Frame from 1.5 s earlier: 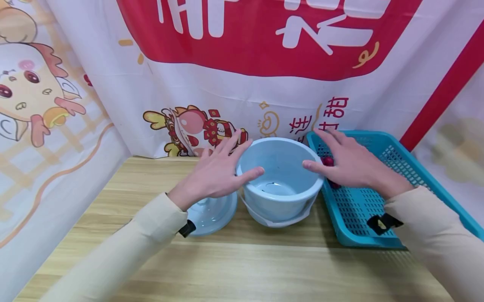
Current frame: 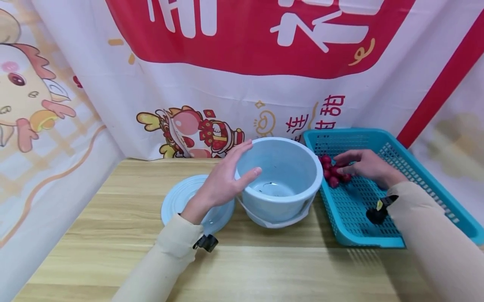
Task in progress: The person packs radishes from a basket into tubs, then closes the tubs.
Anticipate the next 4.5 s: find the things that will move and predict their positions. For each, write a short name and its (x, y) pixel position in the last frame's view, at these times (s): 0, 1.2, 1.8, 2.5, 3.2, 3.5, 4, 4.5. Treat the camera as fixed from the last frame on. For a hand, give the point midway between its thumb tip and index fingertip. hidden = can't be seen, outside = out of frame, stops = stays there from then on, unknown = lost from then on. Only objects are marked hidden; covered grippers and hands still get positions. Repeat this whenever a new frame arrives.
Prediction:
red radish: (335, 171) (335, 170) (328, 156) (319, 139) (281, 149) (278, 155) stops
right hand: (331, 164) (331, 170) (322, 155) (319, 138) (282, 148) (279, 155) stops

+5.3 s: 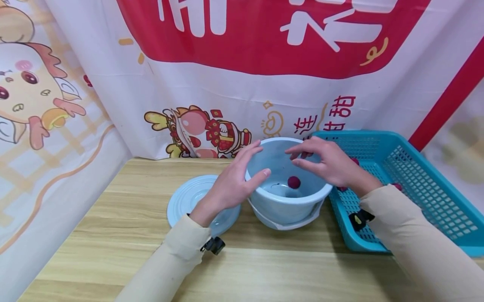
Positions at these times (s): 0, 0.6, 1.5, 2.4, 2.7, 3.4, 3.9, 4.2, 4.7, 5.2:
red radish: (349, 172) (349, 172) (349, 172) (349, 172) (349, 172) (349, 172) (349, 171) (348, 171) (346, 159) (337, 144)
right hand: (286, 158) (290, 157) (328, 135) (340, 143) (339, 153) (342, 163) (342, 168) (343, 169) (340, 159) (333, 143)

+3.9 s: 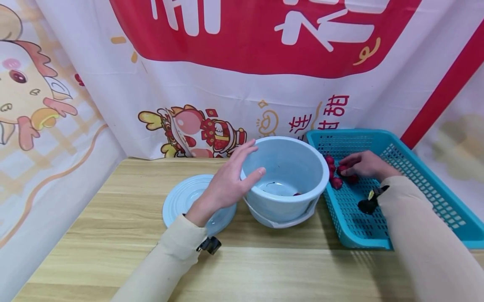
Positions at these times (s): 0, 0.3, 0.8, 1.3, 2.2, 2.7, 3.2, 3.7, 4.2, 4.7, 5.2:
red radish: (343, 169) (342, 169) (340, 158) (331, 143) (318, 136) (305, 140) (290, 153) (286, 160) (286, 162) (286, 163) (273, 190)
right hand: (337, 167) (338, 167) (334, 158) (327, 142) (315, 134) (303, 139) (287, 152) (284, 161) stops

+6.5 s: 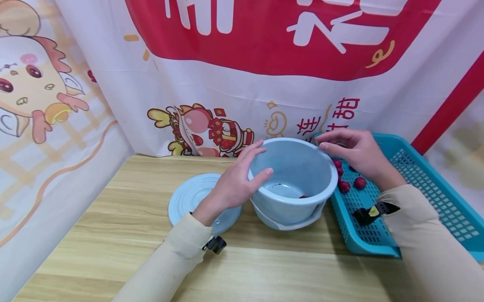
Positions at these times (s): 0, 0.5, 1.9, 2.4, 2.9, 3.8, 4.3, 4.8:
right hand: (315, 142) (323, 140) (334, 145) (333, 161) (333, 171) (335, 169) (334, 172) (332, 172)

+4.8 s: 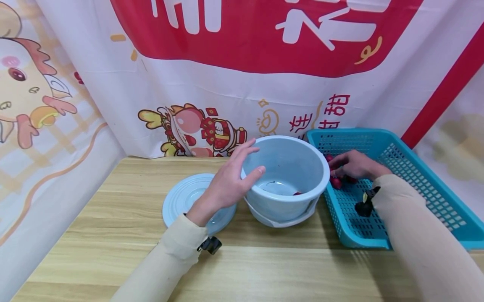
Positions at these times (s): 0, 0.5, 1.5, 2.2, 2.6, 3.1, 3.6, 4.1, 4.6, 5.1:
red radish: (333, 167) (331, 157) (324, 139) (311, 141) (304, 143) (292, 153) (292, 155) (292, 158) (292, 160) hidden
right hand: (325, 169) (325, 158) (319, 137) (309, 137) (301, 141) (288, 151) (287, 153) (287, 157) stops

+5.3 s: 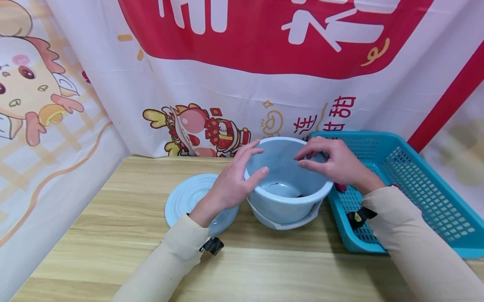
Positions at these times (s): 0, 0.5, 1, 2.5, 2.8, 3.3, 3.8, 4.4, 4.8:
red radish: (333, 163) (333, 163) (333, 163) (333, 163) (333, 163) (333, 163) (334, 165) (334, 161) (330, 154)
right hand: (292, 161) (297, 155) (312, 143) (325, 157) (326, 167) (327, 174) (326, 175) (324, 164) (322, 154)

